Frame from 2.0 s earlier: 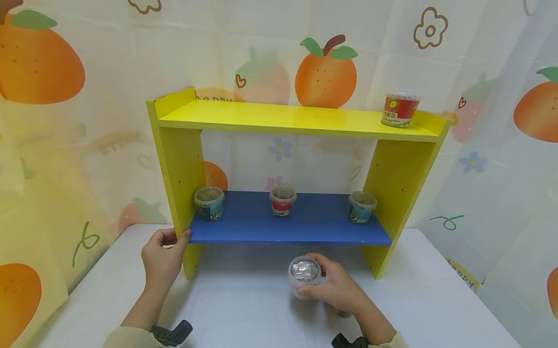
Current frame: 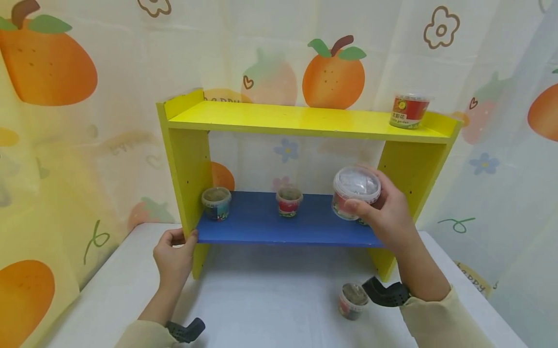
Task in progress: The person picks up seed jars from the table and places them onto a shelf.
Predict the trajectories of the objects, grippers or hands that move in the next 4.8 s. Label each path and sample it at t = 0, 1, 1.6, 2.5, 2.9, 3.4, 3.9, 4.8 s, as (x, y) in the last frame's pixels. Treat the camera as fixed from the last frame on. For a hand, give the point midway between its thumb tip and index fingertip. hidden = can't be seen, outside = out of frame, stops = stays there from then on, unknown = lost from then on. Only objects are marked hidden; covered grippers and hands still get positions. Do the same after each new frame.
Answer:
red-labeled seed jar with clear lid: (355, 193) (325, 109) (308, 104) (302, 101) stops
right hand: (344, 183) (315, 99) (296, 99) (287, 96) (288, 95) (290, 95) (292, 95) (312, 127)

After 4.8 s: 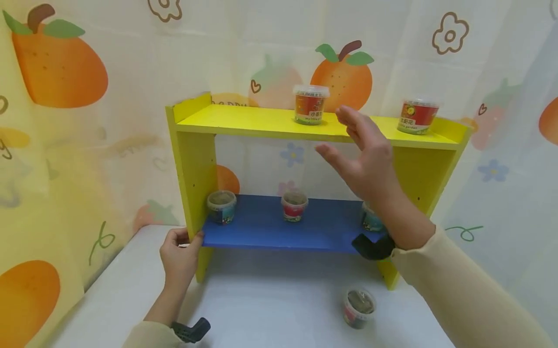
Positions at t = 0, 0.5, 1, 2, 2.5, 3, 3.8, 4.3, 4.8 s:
seed jar with red and dark label: (358, 307) (358, 307) (358, 307) (359, 305) (359, 306) (358, 305) (359, 307) (358, 307) (352, 293)
right hand: (320, 131) (331, 233) (346, 291) (349, 296) (349, 296) (349, 297) (350, 299) (351, 299) (343, 283)

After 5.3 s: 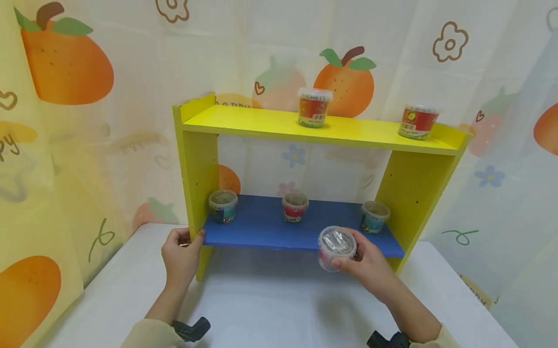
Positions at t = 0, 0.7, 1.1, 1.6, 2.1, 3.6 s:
seed jar with red and dark label: (337, 248) (305, 146) (275, 112) (251, 106) (234, 103) (223, 101)
right hand: (326, 243) (295, 142) (265, 108) (240, 100) (225, 98) (304, 216)

